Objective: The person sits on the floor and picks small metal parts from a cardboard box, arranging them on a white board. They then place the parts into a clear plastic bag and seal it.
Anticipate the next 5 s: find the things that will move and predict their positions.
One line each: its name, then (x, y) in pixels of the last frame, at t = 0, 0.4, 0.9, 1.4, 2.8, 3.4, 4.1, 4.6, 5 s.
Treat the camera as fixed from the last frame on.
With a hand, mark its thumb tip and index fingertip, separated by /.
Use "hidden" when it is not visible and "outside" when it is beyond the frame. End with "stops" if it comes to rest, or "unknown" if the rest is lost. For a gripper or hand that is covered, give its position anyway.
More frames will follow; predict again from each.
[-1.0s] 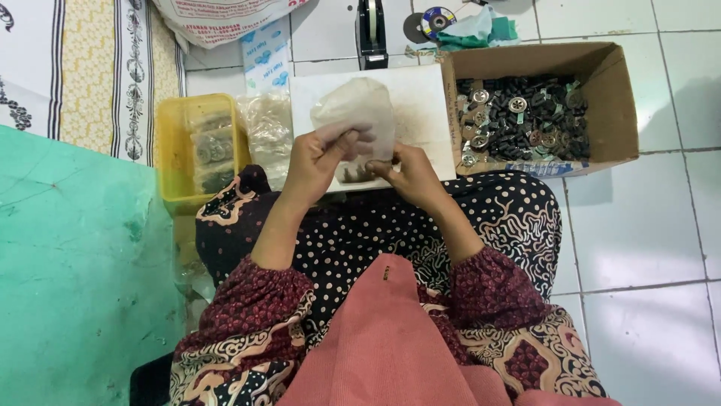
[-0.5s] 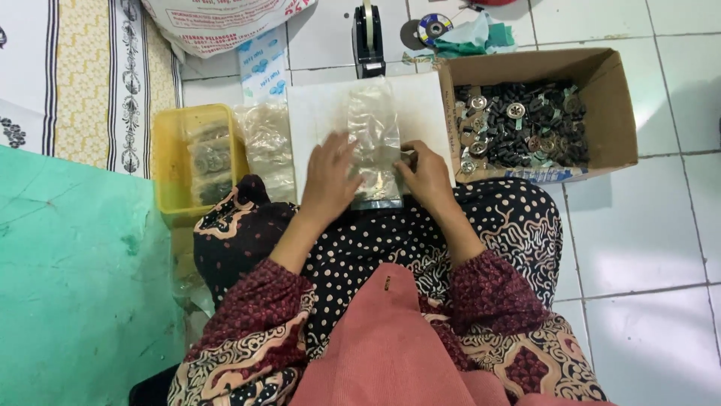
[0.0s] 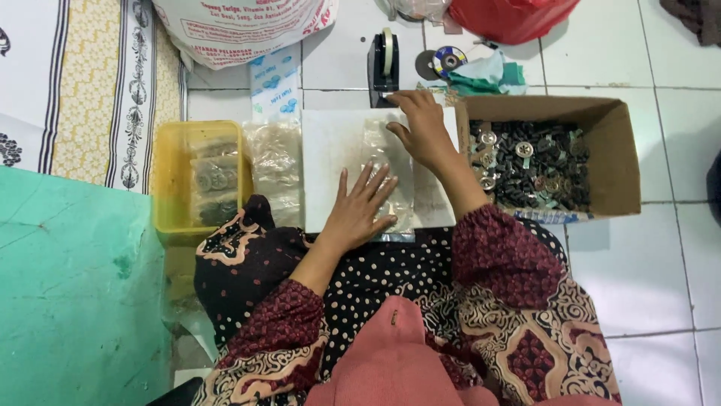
left hand: (401, 220)/(398, 179) (398, 217)/(397, 178) (398, 213)/(394, 173) (399, 211)/(395, 177) (372, 154)/(365, 146) (370, 146)/(366, 150) (373, 156)/(375, 146) (366, 153)/(371, 151) (375, 161)/(371, 154)
right hand: (389, 123)/(389, 99) (370, 112)/(382, 114) (376, 84)/(375, 81) (410, 133)/(421, 106) (410, 154)/(409, 144) (417, 160)/(410, 159) (403, 163)/(406, 152) (409, 155)/(405, 152) (403, 162)/(407, 145)

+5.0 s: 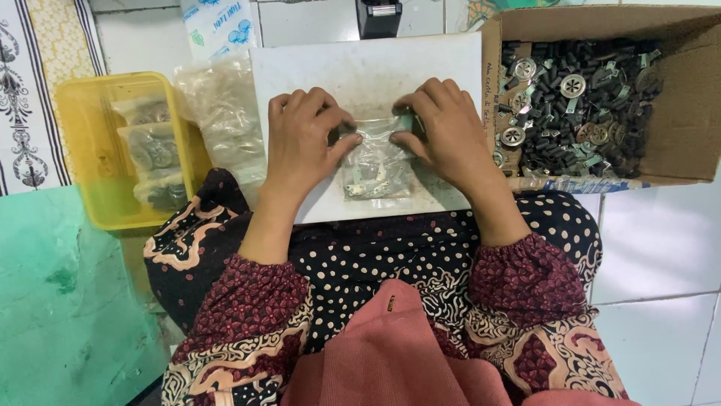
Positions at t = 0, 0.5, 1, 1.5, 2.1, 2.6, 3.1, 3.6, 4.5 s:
left hand: (355, 136)/(348, 125) (360, 128)/(358, 119) (344, 134)/(349, 135) (362, 147)/(357, 136) (341, 122)/(351, 123) (358, 139)/(364, 139) (356, 138)/(364, 144) (350, 134)/(369, 134) (357, 139)/(368, 136)
right hand: (395, 133)/(401, 108) (402, 126)/(400, 116) (404, 139)/(398, 136) (397, 149)/(401, 134) (404, 130)/(402, 123) (402, 148)/(400, 144) (413, 55)/(416, 41) outside (406, 25)/outside

